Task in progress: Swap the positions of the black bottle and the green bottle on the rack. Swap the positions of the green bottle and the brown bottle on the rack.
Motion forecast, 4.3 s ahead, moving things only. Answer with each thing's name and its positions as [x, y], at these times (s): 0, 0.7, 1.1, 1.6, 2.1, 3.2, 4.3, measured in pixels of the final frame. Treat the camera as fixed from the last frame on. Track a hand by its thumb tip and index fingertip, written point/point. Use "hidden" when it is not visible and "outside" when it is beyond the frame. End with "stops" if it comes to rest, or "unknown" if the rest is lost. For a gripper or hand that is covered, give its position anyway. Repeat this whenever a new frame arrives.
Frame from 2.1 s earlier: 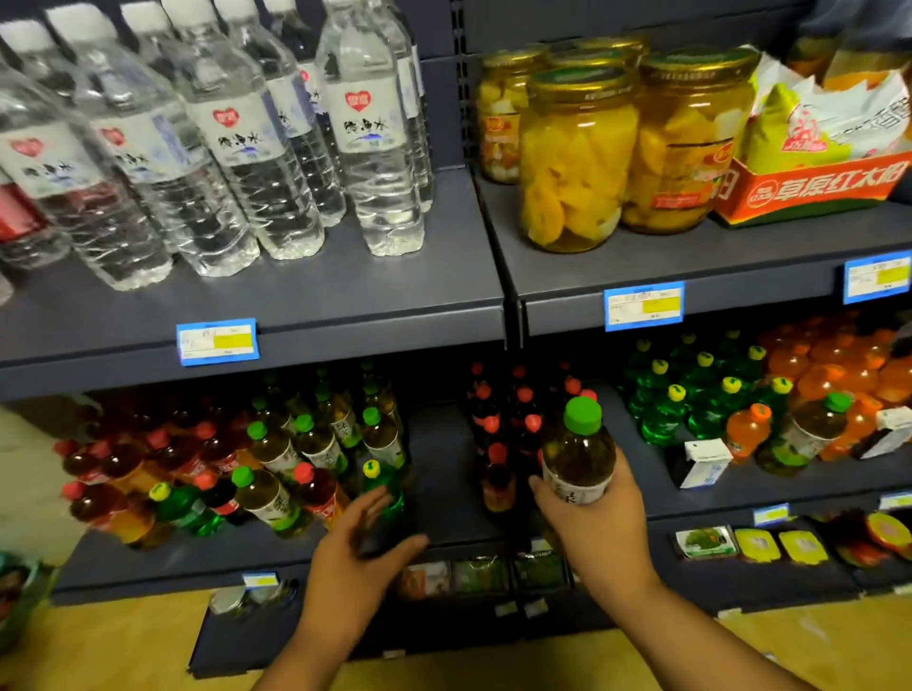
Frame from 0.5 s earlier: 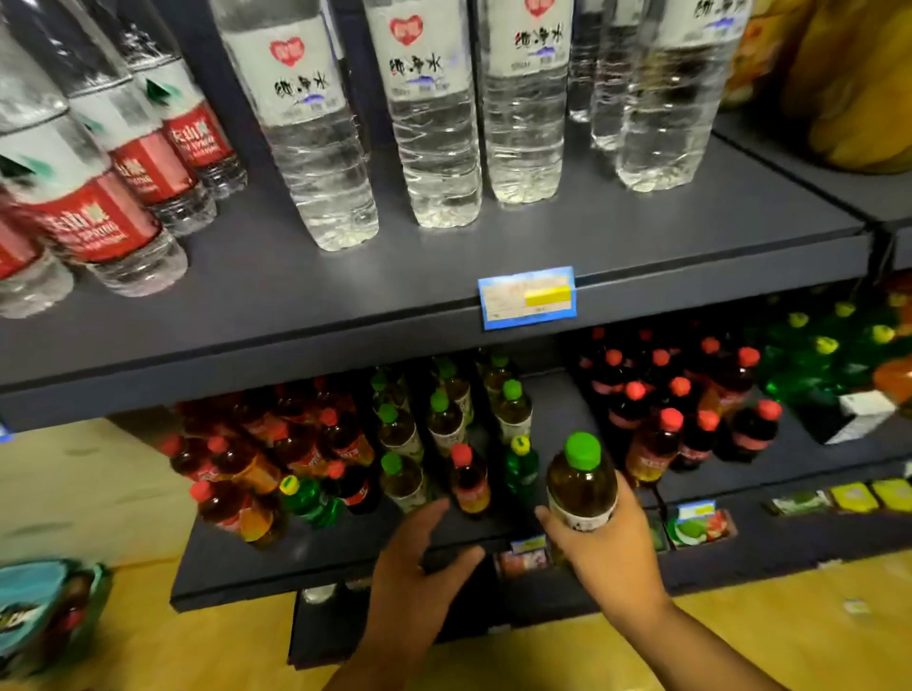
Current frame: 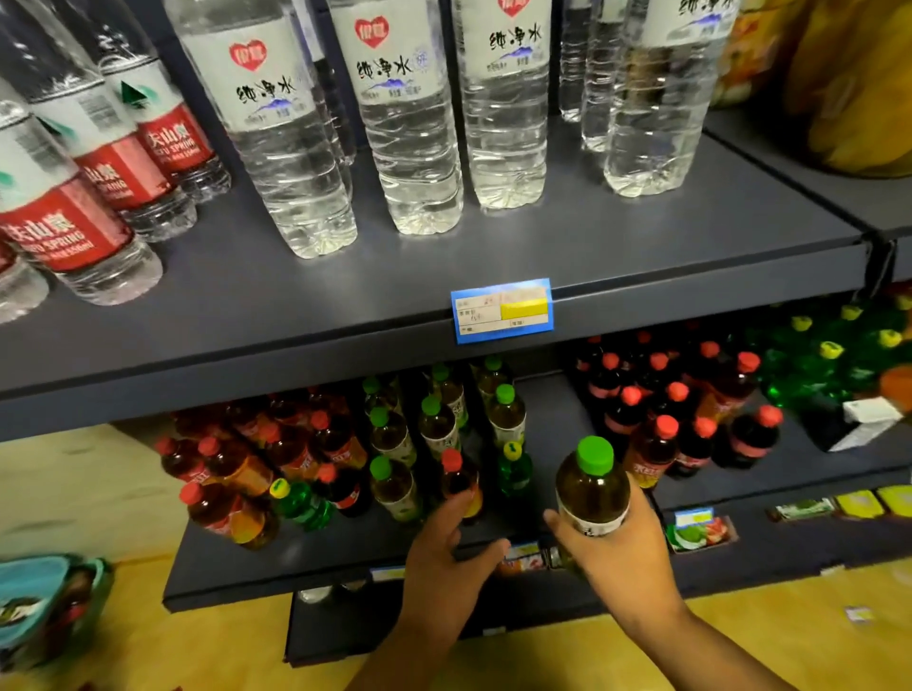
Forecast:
brown tea bottle with green cap: [593, 492] [599, 498] [604, 505] [620, 486] [619, 478] [533, 454] [522, 456]
green soda bottle with yellow cap: [514, 472] [516, 470] [514, 472] [524, 478] [431, 513] [431, 546] [432, 556]
left hand: [507, 545]/[480, 492] [548, 483]/[508, 441] [539, 483]/[503, 454] [561, 504]/[522, 455] [465, 551]/[437, 490] [461, 567]/[436, 515] [465, 577]/[426, 524]
right hand: [546, 522]/[576, 484] [558, 525]/[587, 479] [562, 528]/[597, 487] [568, 515]/[606, 472] [566, 514]/[598, 479] [505, 477]/[526, 451] [529, 507]/[574, 451]

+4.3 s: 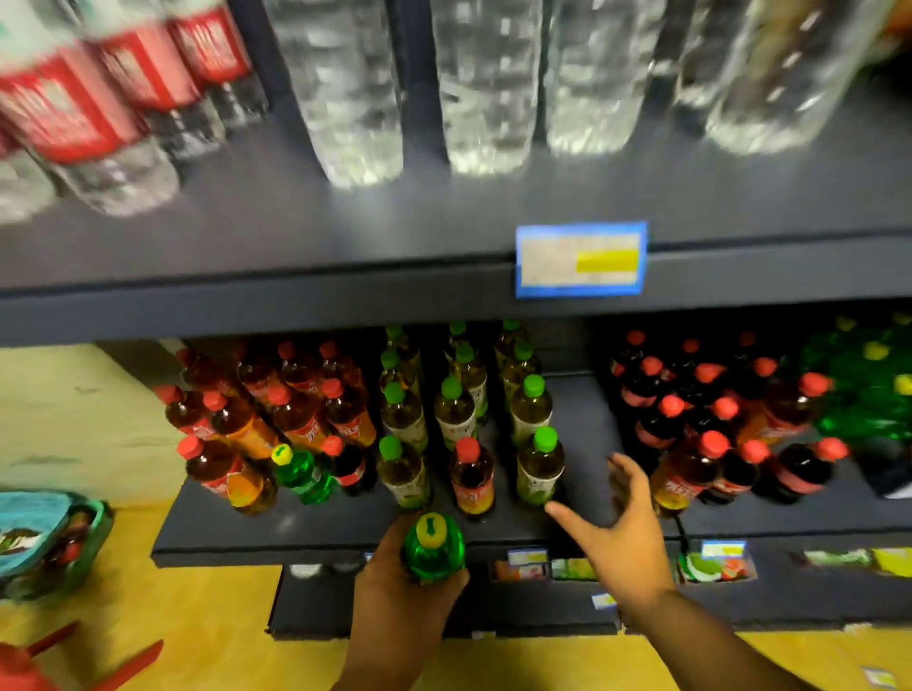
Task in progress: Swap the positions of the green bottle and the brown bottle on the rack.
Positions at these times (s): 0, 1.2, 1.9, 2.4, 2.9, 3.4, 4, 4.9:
green soda bottle with yellow cap: [433, 546] [617, 484] [622, 507] [703, 539] outside outside outside outside
left hand: [469, 576]/[432, 510] [666, 553]/[636, 460] [569, 561]/[539, 451] [453, 579]/[425, 483] [703, 638]/[669, 550] outside/[907, 548] outside outside
right hand: [551, 509]/[608, 453] [576, 551]/[641, 443] [552, 532]/[600, 476] [622, 538]/[676, 508] outside outside outside outside

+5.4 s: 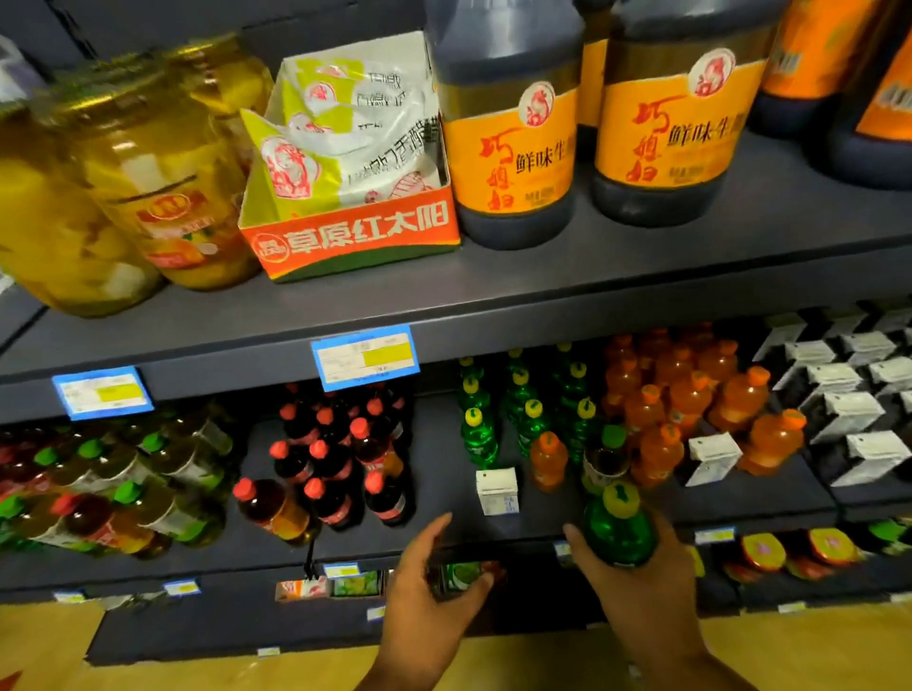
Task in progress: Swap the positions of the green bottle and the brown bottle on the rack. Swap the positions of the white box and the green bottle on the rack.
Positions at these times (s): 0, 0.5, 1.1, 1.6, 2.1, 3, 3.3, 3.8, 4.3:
green soda bottle with yellow cap: [620, 526] [583, 513] [580, 530] [570, 514] [557, 494] [534, 513] [514, 503] [487, 473] [487, 478]
small white milk carton: [497, 492] [496, 495] [495, 495] hidden hidden [412, 535] [409, 544] [403, 551] [411, 553]
left hand: [487, 583]/[454, 518] [533, 520]/[489, 485] [524, 501]/[493, 477] unknown
right hand: [564, 531]/[609, 494] [540, 527]/[573, 491] [534, 544]/[571, 508] unknown

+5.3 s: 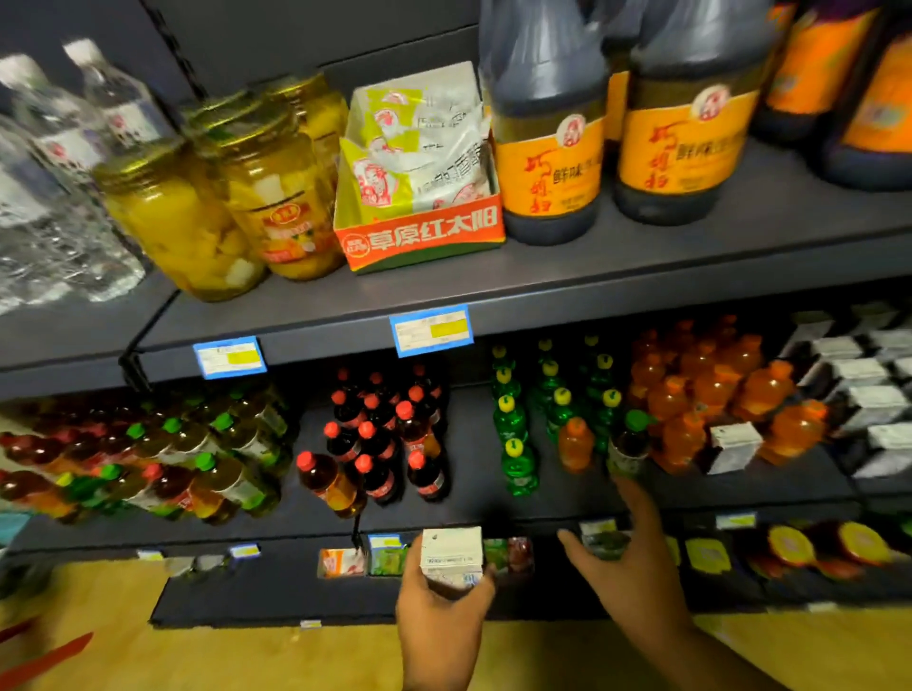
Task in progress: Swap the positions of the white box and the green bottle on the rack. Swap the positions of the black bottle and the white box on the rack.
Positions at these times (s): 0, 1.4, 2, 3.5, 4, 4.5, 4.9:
small white milk carton: [453, 558] [679, 448] [807, 484] outside outside outside outside
left hand: [497, 581]/[449, 536] [711, 477]/[670, 430] [617, 503]/[595, 443] outside outside outside outside
right hand: [559, 539]/[608, 477] [650, 465]/[675, 431] [741, 507]/[796, 460] outside outside outside outside

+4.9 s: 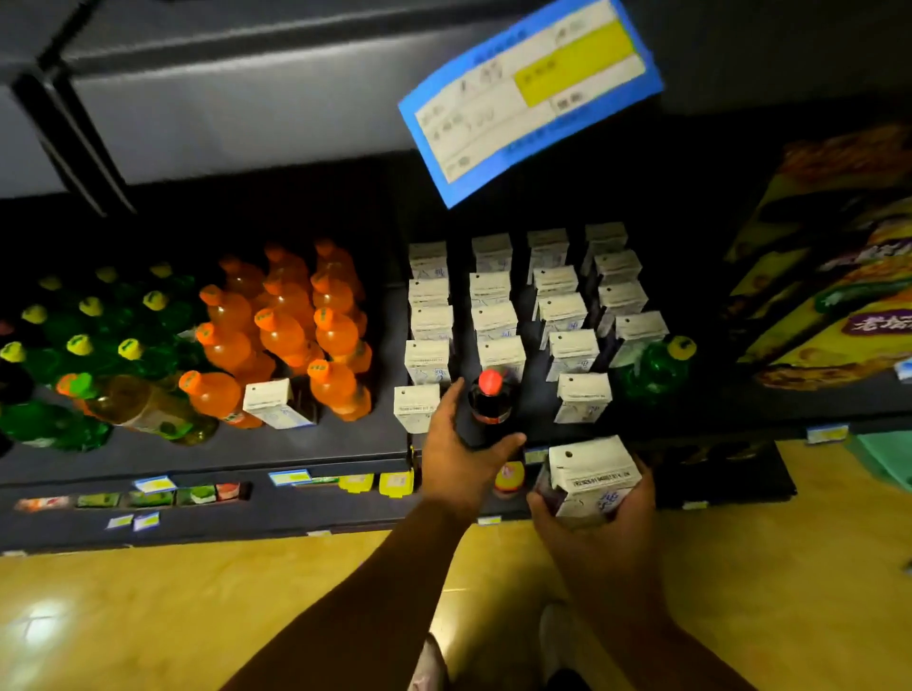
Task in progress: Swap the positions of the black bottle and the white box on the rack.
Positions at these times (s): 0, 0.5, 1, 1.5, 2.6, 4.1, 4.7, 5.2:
small white milk carton: [591, 480] [586, 477] [612, 499] [583, 459] [534, 431] [504, 401] stops
black cola bottle with red cap: [492, 399] [489, 394] [492, 398] [432, 423] [385, 484] [377, 481] [392, 383] [531, 364]
left hand: [522, 438]/[465, 382] [522, 420]/[486, 376] [521, 418]/[495, 382] [476, 456]/[443, 403] [424, 510]/[394, 464] [409, 506]/[386, 467] [432, 445]/[400, 370] [568, 446]/[539, 360]
right hand: [530, 511]/[587, 461] [529, 498]/[585, 451] [582, 499]/[622, 467] [516, 480]/[598, 432] [483, 444]/[545, 411] [453, 512]/[516, 459] [409, 478]/[518, 339] [488, 432]/[531, 351]

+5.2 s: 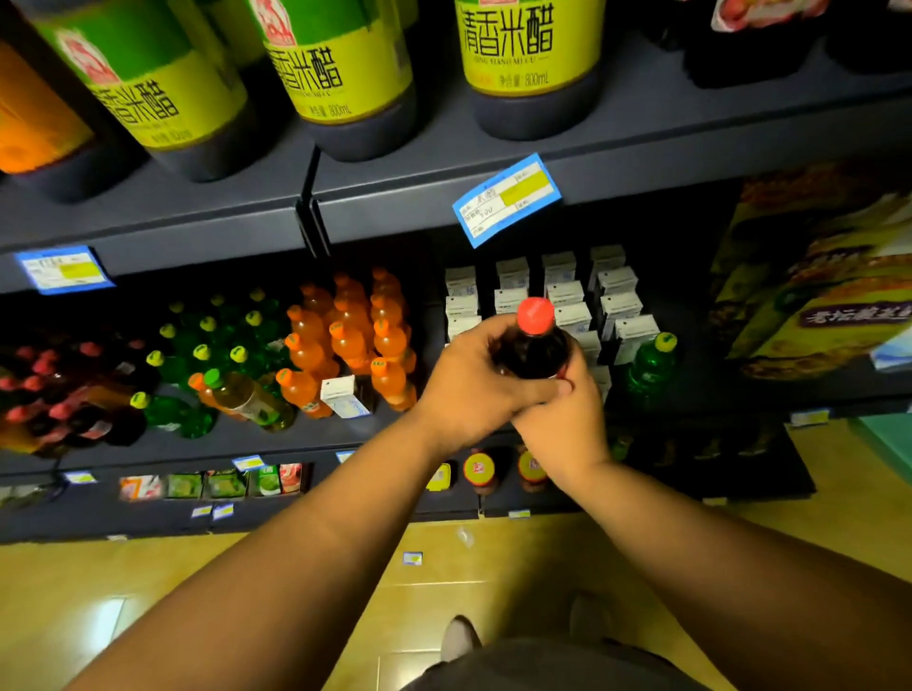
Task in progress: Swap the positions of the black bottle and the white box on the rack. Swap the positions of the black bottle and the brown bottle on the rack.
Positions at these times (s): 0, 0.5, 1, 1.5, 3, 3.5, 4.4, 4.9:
black cola bottle with red cap: [533, 343] [521, 353] [404, 376] [314, 397] [1, 420] outside outside outside
left hand: [555, 389]/[536, 338] [424, 444]/[398, 388] [250, 467]/[242, 415] [179, 456]/[180, 399] outside outside outside outside
right hand: [506, 390]/[533, 335] [483, 385]/[520, 344] [363, 402]/[410, 357] [279, 421]/[317, 381] outside/[7, 408] outside outside outside

